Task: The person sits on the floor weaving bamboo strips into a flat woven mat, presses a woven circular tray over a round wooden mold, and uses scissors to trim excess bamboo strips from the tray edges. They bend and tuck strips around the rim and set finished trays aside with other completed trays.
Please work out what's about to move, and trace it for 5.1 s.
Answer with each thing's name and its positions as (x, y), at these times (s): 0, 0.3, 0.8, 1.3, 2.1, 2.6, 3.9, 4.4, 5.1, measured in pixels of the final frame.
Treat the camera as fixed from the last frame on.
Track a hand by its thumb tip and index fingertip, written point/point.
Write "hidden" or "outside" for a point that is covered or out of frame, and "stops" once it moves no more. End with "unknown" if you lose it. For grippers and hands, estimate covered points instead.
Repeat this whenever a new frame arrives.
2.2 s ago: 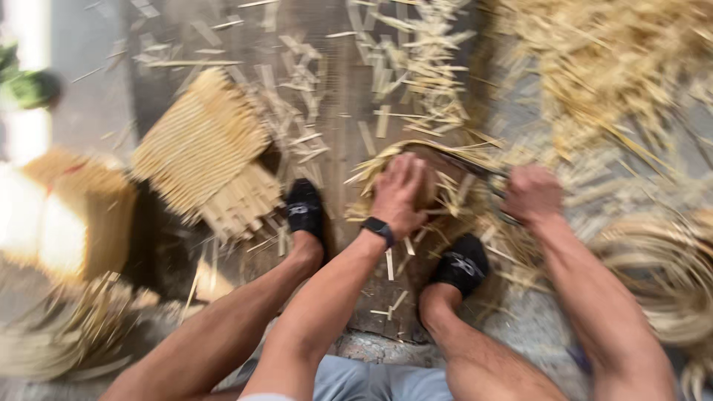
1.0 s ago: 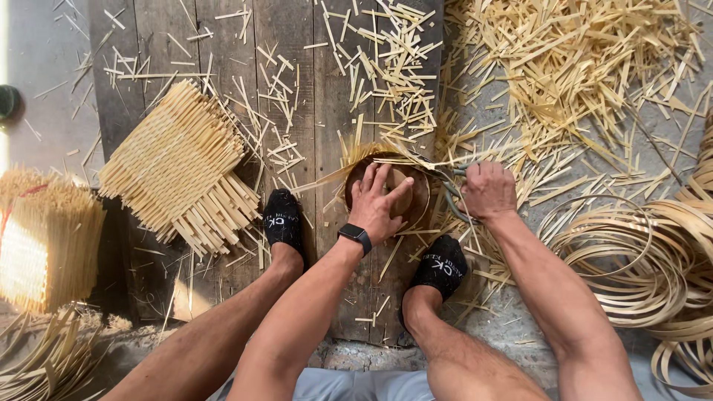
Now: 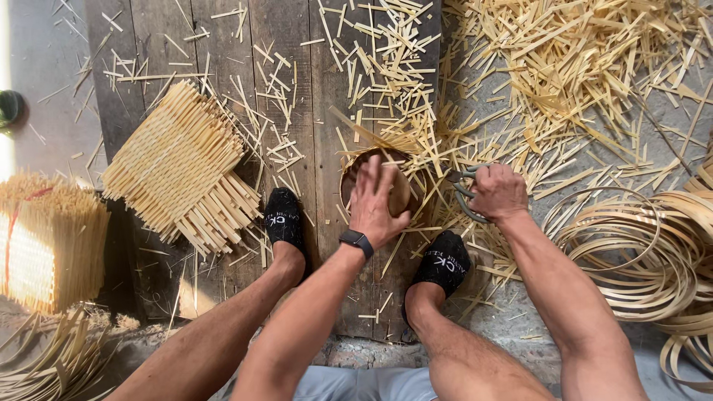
large metal scissors: (459, 182) (448, 179) (450, 178) (446, 172) (444, 172) (507, 168) (521, 152) stops
round wooden mold: (382, 189) (384, 188) (390, 195) (390, 190) (389, 195) (384, 187) (445, 192) (424, 193) (414, 196)
round woven bamboo tray: (382, 189) (382, 191) (384, 191) (383, 189) (379, 197) (383, 190) (402, 204) (398, 201) (402, 192)
left hand: (402, 216)/(395, 164) (406, 214)/(397, 164) (393, 223)/(407, 174) (400, 218)/(401, 170) (376, 229)/(406, 193) (402, 221)/(397, 179) (412, 162)/(401, 151) (365, 187)/(360, 182) (386, 212)/(387, 215)
right hand: (470, 172)/(483, 178) (462, 176)/(474, 176) (467, 174)/(476, 175) (468, 170)/(476, 178) (463, 174)/(479, 175) (492, 183)/(518, 197) (433, 188)/(436, 186) (430, 208)/(428, 208) (428, 216)/(424, 221)

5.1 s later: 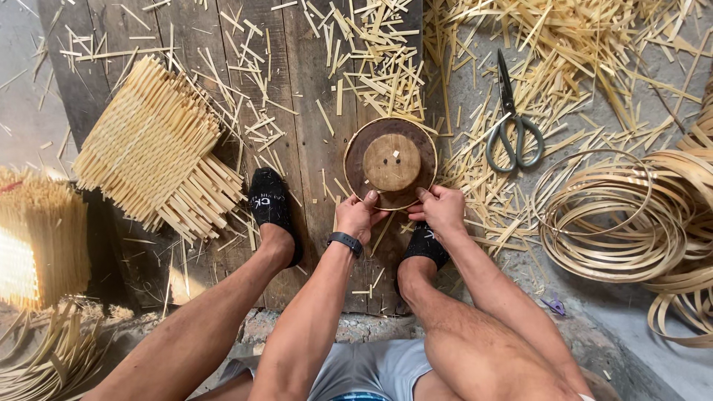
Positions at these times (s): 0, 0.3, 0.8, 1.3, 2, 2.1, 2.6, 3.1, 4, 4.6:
large metal scissors: (511, 116) (511, 116) (511, 116) (511, 116) (511, 116) (511, 116) (503, 136) (449, 186) (446, 189) (491, 141)
round wooden mold: (390, 164) (381, 163) (407, 170) (405, 173) (380, 185) (378, 153) stops
round woven bamboo tray: (390, 164) (378, 163) (394, 166) (394, 158) (321, 151) (331, 159) (375, 202) (373, 207) (374, 213) (380, 217)
left hand: (375, 186)/(376, 189) (363, 188)/(357, 169) (388, 195)/(377, 160) (375, 177)/(375, 152) (262, 126)/(287, 127) (276, 128)/(300, 131) (341, 150)/(352, 161) (356, 154)/(358, 163) (360, 160)/(364, 169) (361, 162)/(363, 179)
right hand: (418, 187)/(414, 193) (416, 186)/(422, 174) (405, 190)/(417, 153) (404, 177)/(391, 177) (410, 179)/(403, 182) (453, 162)/(446, 170) (493, 177)/(500, 164) (452, 205)/(482, 188) (449, 208)/(476, 196) (455, 171)/(469, 152)

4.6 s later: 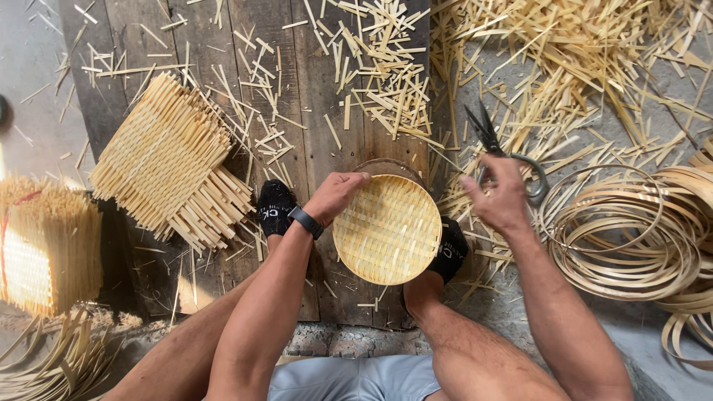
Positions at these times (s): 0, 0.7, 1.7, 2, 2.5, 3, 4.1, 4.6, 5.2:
round wooden mold: (388, 166) (388, 166) (392, 193) (389, 184) (377, 162) (377, 162) hidden hidden hidden
round woven bamboo tray: (387, 229) (399, 238) outside stops
woven bamboo mat: (162, 149) (162, 149) (162, 149) (162, 149) (157, 142) (265, 108) (373, 167) (376, 168) (372, 175)
thin bamboo hoop: (603, 208) (603, 208) (603, 208) (603, 208) (603, 208) (603, 208) (603, 208) (603, 221) (518, 210)
left hand: (367, 175)/(370, 192) (370, 181)/(380, 183) (294, 102)/(281, 79) (222, 170)/(223, 148) (217, 148)/(215, 145) (308, 159)/(310, 156) (365, 220)/(383, 180) (379, 215)/(385, 168) (408, 174)/(434, 167)
right hand: (461, 185)/(476, 166) (420, 197)/(420, 187) (448, 208)/(442, 207) (423, 193)/(426, 205) (413, 203)/(406, 207) (443, 170)/(417, 167) (475, 196)/(488, 184) (631, 236)/(640, 245) (498, 287)/(515, 265)

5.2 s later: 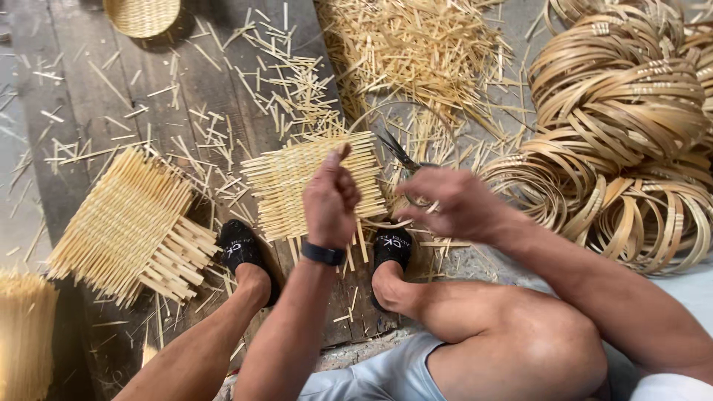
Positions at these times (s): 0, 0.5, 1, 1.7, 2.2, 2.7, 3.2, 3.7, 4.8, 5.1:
woven bamboo mat: (312, 187) (312, 187) (312, 187) (312, 187) (312, 187) (312, 187) (312, 187) (315, 193) (332, 175) (326, 192)
thin bamboo hoop: (399, 150) (342, 186) (312, 176) (313, 177) (321, 190) (314, 191) (315, 201) (312, 204) (321, 206) (319, 213)
left hand: (331, 152)/(349, 149) (282, 153)/(279, 177) (243, 164)/(255, 181) (251, 174)/(259, 172) (280, 193)/(278, 180) (274, 192)/(272, 187) (279, 204)/(271, 197) (277, 208)/(271, 205) (302, 169)/(305, 167) (301, 170)/(303, 168)
right hand: (405, 205)/(411, 189) (365, 126)/(383, 155) (369, 138)/(347, 156) (356, 158)/(352, 154) (352, 178)/(355, 173) (346, 179)/(347, 177) (344, 181)/(346, 181) (345, 185)/(347, 182) (302, 241)/(292, 212) (304, 180)/(306, 176)

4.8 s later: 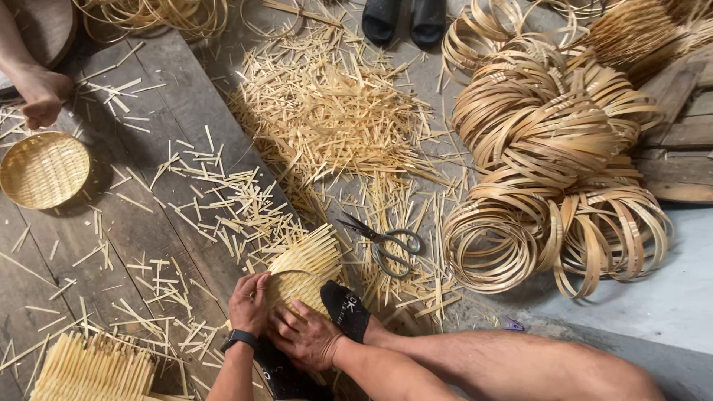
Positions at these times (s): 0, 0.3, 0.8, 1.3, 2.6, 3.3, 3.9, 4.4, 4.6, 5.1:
large metal scissors: (380, 239) (380, 239) (380, 239) (380, 239) (380, 239) (388, 256) (365, 275) (356, 258) (350, 255) (338, 256)
round wooden mold: hidden hidden hidden hidden (276, 274) (294, 293) (299, 288) stops
woven bamboo mat: (299, 284) (298, 304) (292, 305) (286, 298) (282, 281) (287, 288) (292, 284) stops
thin bamboo hoop: (296, 306) (297, 314) (290, 315) (294, 304) hidden (295, 294) (300, 289) stops
left hand: (265, 276)/(267, 271) (264, 277)/(266, 272) (265, 272)/(269, 275) (266, 258)/(268, 263) (290, 305)/(285, 303) (323, 303)/(291, 272) (329, 292)/(280, 274) (329, 300)/(288, 269) (329, 302)/(291, 268) (321, 318)/(302, 270)
right hand: (288, 357)/(268, 330) (270, 291)/(272, 285) (273, 272)/(280, 276) (286, 251)/(296, 263) (402, 237)/(403, 232) (391, 275)/(401, 262) (366, 281)/(381, 268) (367, 253)/(373, 248) (357, 251)/(366, 243) (350, 245)/(358, 242)

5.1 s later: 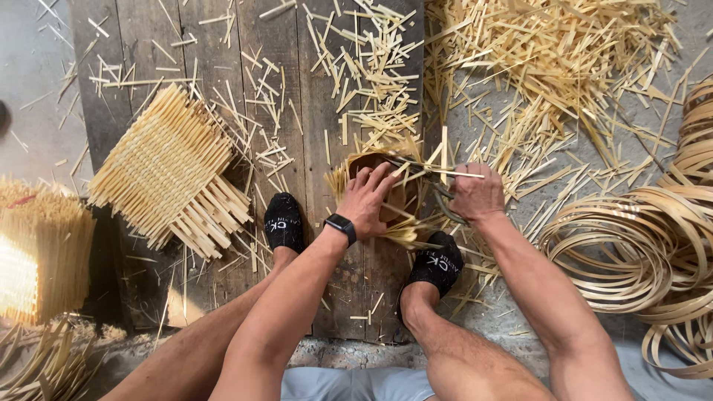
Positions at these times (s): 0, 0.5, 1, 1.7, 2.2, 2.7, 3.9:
large metal scissors: (439, 180) (443, 181) (447, 181) (450, 186) (452, 191) (445, 192) (435, 187)
round wooden mold: (384, 187) (383, 187) (381, 193) (378, 191) (380, 197) (379, 196) (381, 203)
woven bamboo mat: (382, 187) (381, 183) (379, 187) (378, 187) (380, 195) (379, 194) (381, 202)
left hand: (384, 226)/(395, 171) (395, 215)/(394, 169) (394, 221)/(395, 176) (396, 218)/(390, 174) (384, 224)/(400, 190) (395, 212)/(375, 169) (386, 228)/(386, 178)
right hand: (455, 177)/(465, 179) (461, 173)/(470, 178) (461, 175)/(471, 182) (460, 184)/(473, 186) (456, 185)/(470, 182) (450, 185)/(469, 183) (449, 191)/(462, 184)

